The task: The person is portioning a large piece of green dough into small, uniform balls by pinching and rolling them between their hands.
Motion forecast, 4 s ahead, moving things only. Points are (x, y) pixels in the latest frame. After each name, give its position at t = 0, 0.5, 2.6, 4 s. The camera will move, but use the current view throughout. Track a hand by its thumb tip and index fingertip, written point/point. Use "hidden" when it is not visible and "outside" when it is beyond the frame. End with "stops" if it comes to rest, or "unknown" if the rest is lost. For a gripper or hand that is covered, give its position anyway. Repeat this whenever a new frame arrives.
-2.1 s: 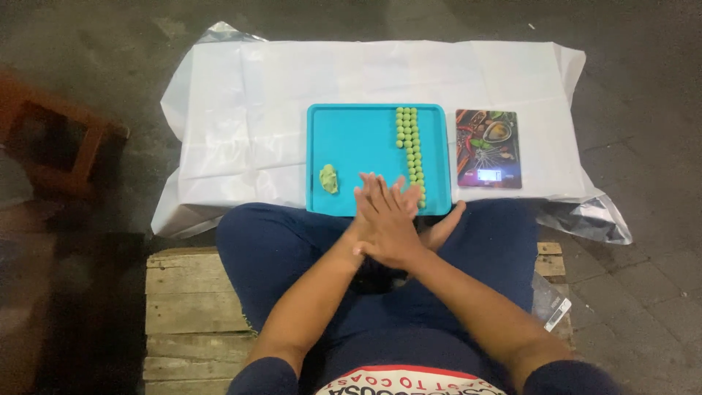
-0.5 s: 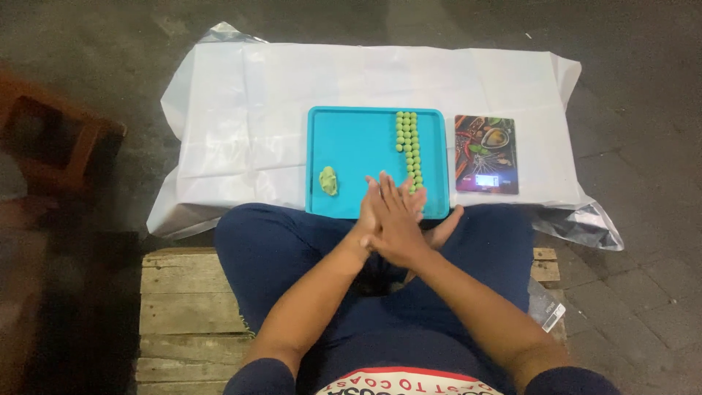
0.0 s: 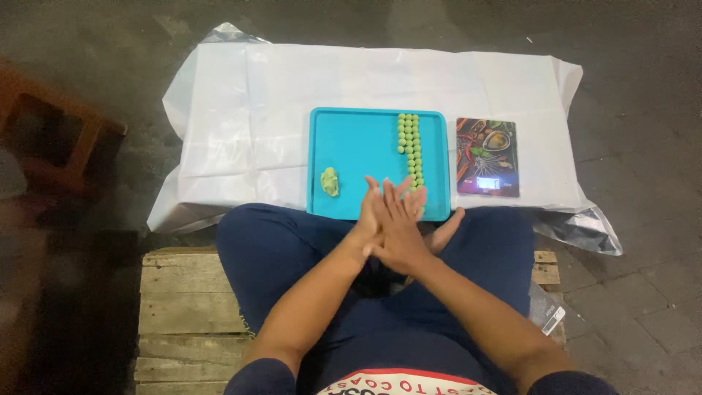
left hand: (368, 178)/(411, 178) (360, 223)/(385, 180) (363, 215)/(383, 181) (370, 185)/(415, 185)
right hand: (359, 252)/(375, 189) (360, 258)/(370, 195) (367, 247)/(375, 187) (373, 222)/(395, 165)

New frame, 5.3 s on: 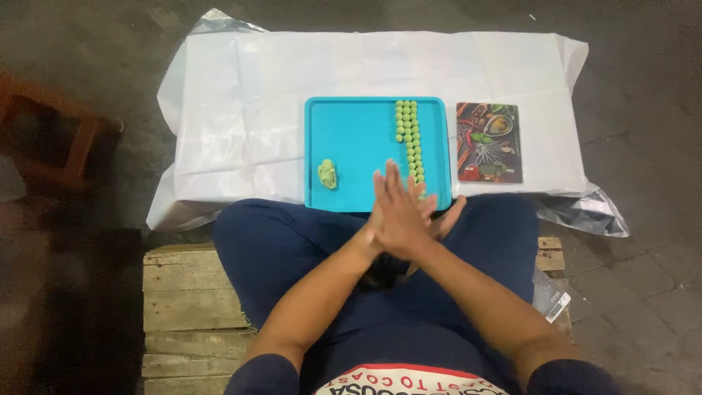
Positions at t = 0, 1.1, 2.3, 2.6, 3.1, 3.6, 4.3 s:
left hand: (361, 204)/(388, 169) (374, 174)/(418, 174) (363, 209)/(378, 173) (398, 207)/(408, 169) (382, 192)/(419, 181) (389, 176)/(427, 179) (374, 215)/(392, 174)
right hand: (370, 236)/(379, 173) (369, 235)/(383, 176) (371, 233)/(386, 175) (372, 235)/(387, 170) (379, 211)/(401, 161) (379, 215)/(399, 161) (373, 233)/(389, 170)

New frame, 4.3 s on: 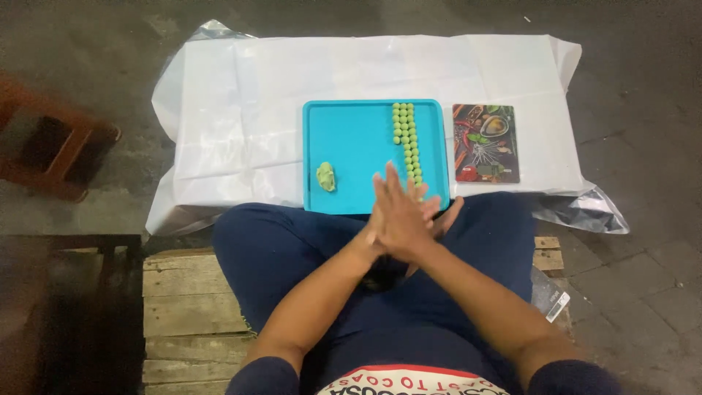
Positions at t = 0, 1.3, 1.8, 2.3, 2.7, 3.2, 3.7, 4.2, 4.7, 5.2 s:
left hand: (373, 216)/(391, 175) (352, 166)/(404, 165) (363, 174)/(411, 170) (364, 216)/(385, 177) (378, 206)/(411, 176) (394, 189)/(430, 188) (390, 178)/(431, 184) (387, 182)/(428, 184) (388, 171)/(424, 178) (390, 174)/(417, 181)
right hand: (372, 233)/(387, 171) (372, 237)/(376, 182) (364, 261)/(369, 192) (365, 248)/(374, 186) (380, 205)/(403, 155) (378, 218)/(400, 157) (378, 218)/(398, 158) (377, 214)/(399, 159) (375, 217)/(392, 161) (311, 332)/(287, 297)

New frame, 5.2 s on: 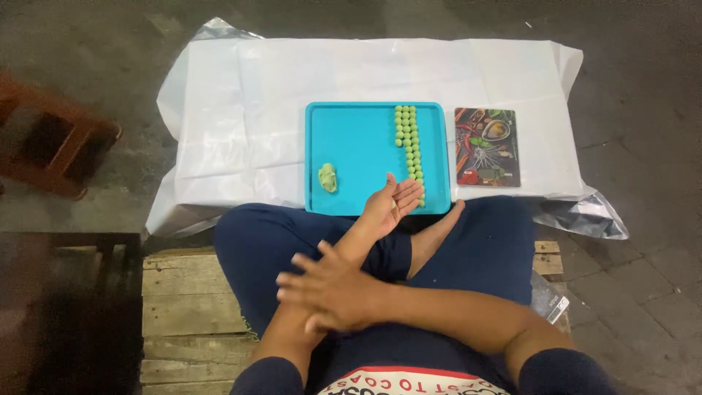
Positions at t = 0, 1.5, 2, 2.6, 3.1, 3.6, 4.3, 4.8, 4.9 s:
small green dough ball: (394, 204) hidden hidden (392, 198) (383, 195) (407, 184) (401, 150) stops
left hand: (387, 174)/(414, 182) (373, 170)/(406, 178) (349, 186)/(392, 164) (371, 167)/(409, 164) (350, 162)/(402, 157) (330, 158)/(353, 150) (352, 175)/(334, 161) (339, 179)/(336, 165) (339, 176)/(338, 163)
right hand: (309, 329)/(285, 295) (372, 229)/(385, 170) (374, 211)/(390, 162) (424, 189)/(419, 151) (383, 202)/(381, 185) (396, 186)/(404, 173) (396, 158)/(404, 150) (374, 232)/(374, 215) (375, 232)/(375, 218)

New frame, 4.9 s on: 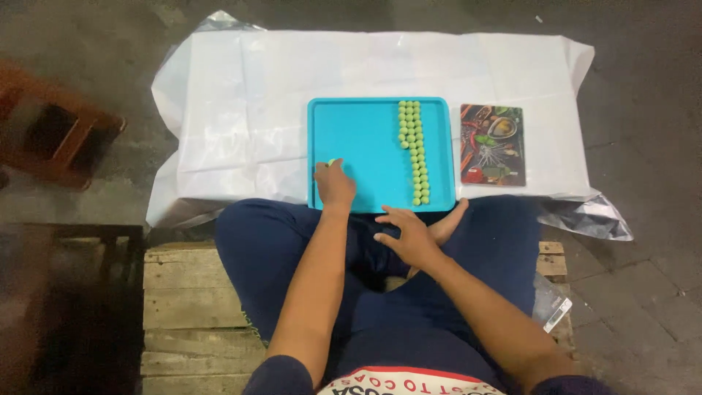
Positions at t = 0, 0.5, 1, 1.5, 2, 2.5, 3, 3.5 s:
large lump of green dough: (331, 165) (395, 209) (396, 207) (387, 209) (365, 191) (349, 184) hidden hidden
small piece of green dough: hidden hidden hidden (392, 207) (395, 212) (480, 154) (479, 163) (479, 163)
left hand: (341, 176)/(339, 162) (393, 222)/(392, 180) (391, 218)/(394, 198) (378, 215)/(382, 201) (367, 197)/(364, 190) (353, 193)/(342, 182) (355, 194)/(338, 168) (360, 192)/(342, 167)
right hand: (376, 234)/(375, 219) (395, 210)/(397, 193) (396, 206)/(401, 198) (392, 215)/(391, 201) (391, 211)/(397, 204) (479, 159)/(478, 159) (541, 177)/(541, 167) (542, 176)/(548, 168)

